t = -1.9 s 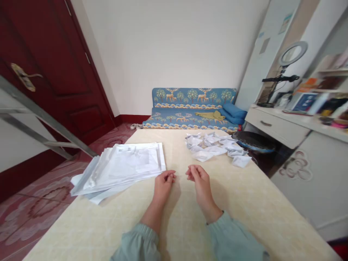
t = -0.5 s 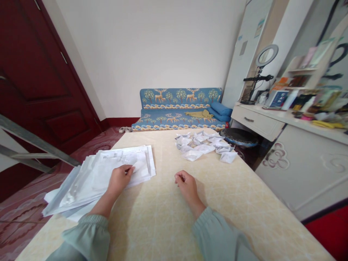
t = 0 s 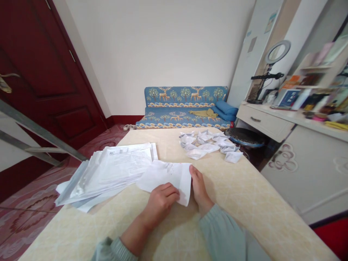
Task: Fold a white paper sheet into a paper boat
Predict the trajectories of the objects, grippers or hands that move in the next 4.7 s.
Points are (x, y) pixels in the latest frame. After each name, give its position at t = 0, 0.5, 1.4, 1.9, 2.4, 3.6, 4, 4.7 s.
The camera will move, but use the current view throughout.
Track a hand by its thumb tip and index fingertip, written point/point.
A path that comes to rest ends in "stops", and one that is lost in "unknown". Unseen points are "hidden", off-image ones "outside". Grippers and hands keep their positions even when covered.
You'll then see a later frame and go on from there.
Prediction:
white paper sheet: (166, 179) (171, 170) (170, 168) (175, 170) (189, 153) (174, 163) (167, 173) (175, 197)
white paper scrap with angled edge: hidden hidden hidden (177, 190) (175, 172) (131, 160) stops
left hand: (176, 196)/(182, 201) (156, 175)/(156, 178) (165, 182)/(166, 181) (164, 184)/(162, 169) (161, 179)/(163, 176) (150, 178)/(152, 166) (164, 188)/(172, 182) (164, 194)/(161, 198)
right hand: (189, 168)/(184, 172) (192, 171)/(190, 169) (186, 172)/(189, 169) (191, 169)/(191, 179) (201, 165)/(198, 172) (189, 169)/(187, 169) (189, 185)/(184, 181) (190, 193)/(191, 193)

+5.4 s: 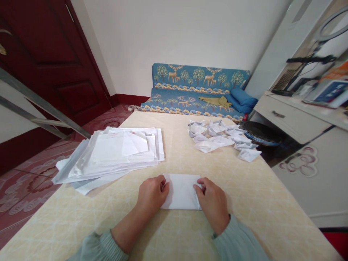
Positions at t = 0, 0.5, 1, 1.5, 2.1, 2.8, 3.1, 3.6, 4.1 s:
left hand: (166, 183)/(163, 188) (166, 182)/(162, 187) (164, 181)/(162, 187) (164, 180)/(162, 186) (165, 180)/(162, 186) (164, 179)/(161, 185) (164, 178)/(161, 184) (164, 178)/(160, 183) (167, 179)/(170, 179)

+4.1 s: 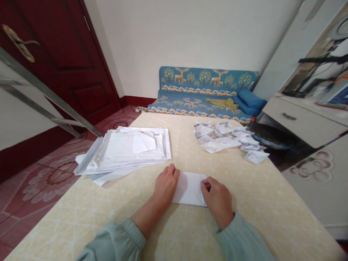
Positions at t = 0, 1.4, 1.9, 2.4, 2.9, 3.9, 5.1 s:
white paper sheet: (189, 188) (200, 189) (193, 189) (191, 186) (175, 183) (187, 191) (178, 201)
left hand: (174, 176)/(176, 176) (179, 181)/(182, 174) (178, 182)/(179, 177) (187, 182)/(189, 176) (205, 188)/(199, 168) (177, 182)/(178, 182) (169, 185)/(179, 185)
right hand: (205, 183)/(203, 185) (169, 181)/(180, 164) (206, 177)/(209, 162) (195, 205)/(189, 185) (194, 205)/(189, 187) (210, 206)/(198, 184) (202, 205)/(194, 202)

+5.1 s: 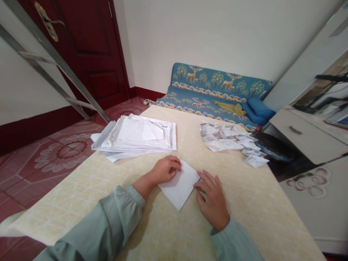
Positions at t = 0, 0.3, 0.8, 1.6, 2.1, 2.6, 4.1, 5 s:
white paper sheet: (179, 186) (177, 185) (191, 170) (193, 177) (187, 181) stops
left hand: (173, 171)/(182, 173) (173, 170)/(181, 171) (172, 168)/(184, 168) (185, 179)/(184, 180) (180, 178)/(173, 180) (179, 173)/(174, 178) (178, 168)/(176, 173) (177, 168)/(176, 172)
right hand: (200, 193)/(194, 189) (182, 211)/(181, 203) (211, 183)/(207, 183) (202, 184)/(200, 188) (198, 184)/(200, 180) (200, 186)/(197, 184) (200, 184)/(196, 182) (194, 184)/(191, 181)

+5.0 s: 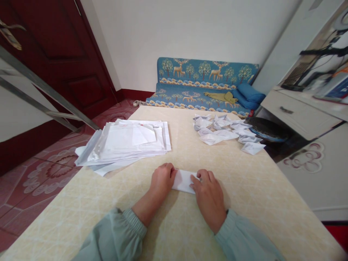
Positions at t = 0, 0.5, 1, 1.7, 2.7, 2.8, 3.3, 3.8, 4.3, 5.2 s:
white paper sheet: (184, 181) (182, 182) (179, 179) (182, 178) (186, 181) (186, 182) (187, 184) (187, 186) (193, 164) (189, 162)
left hand: (174, 170)/(174, 174) (176, 172)/(177, 171) (191, 212)/(191, 194) (181, 204)/(182, 189) (175, 200)/(178, 188) (175, 200)/(178, 188) (174, 197)/(179, 188) (174, 188)/(180, 178) (189, 161)/(190, 165) (190, 167)/(187, 164)
right hand: (193, 183)/(190, 181) (187, 179)/(185, 181) (189, 186)/(183, 180) (184, 188)/(182, 174) (196, 187)/(199, 171) (194, 183)/(198, 172) (194, 178)/(198, 171) (192, 178)/(194, 178) (206, 163)/(202, 160) (195, 169)/(197, 178)

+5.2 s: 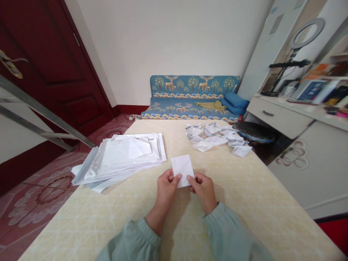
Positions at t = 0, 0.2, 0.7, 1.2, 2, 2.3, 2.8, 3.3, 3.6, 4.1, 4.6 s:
white paper sheet: (183, 170) (192, 180) (186, 188) (183, 198) (180, 200) (179, 193) (180, 200) (187, 183) (190, 185) (188, 179) (184, 192)
left hand: (183, 175)/(181, 172) (191, 182)/(189, 181) (181, 173)/(180, 175) (180, 177)/(179, 183) (179, 177)/(177, 183) (175, 174)/(174, 178) (178, 174)/(174, 185) (183, 179)/(180, 179) (181, 176)/(179, 187) (187, 182)/(185, 192) (179, 173)/(179, 169)
right hand: (188, 176)/(191, 184) (194, 172)/(193, 175) (189, 176)/(189, 181) (186, 180)/(186, 182) (194, 182)/(193, 186) (196, 178)/(196, 183) (185, 182)/(185, 185) (197, 171)/(196, 174) (198, 171)/(197, 173) (193, 173)/(192, 175) (182, 179)/(182, 181)

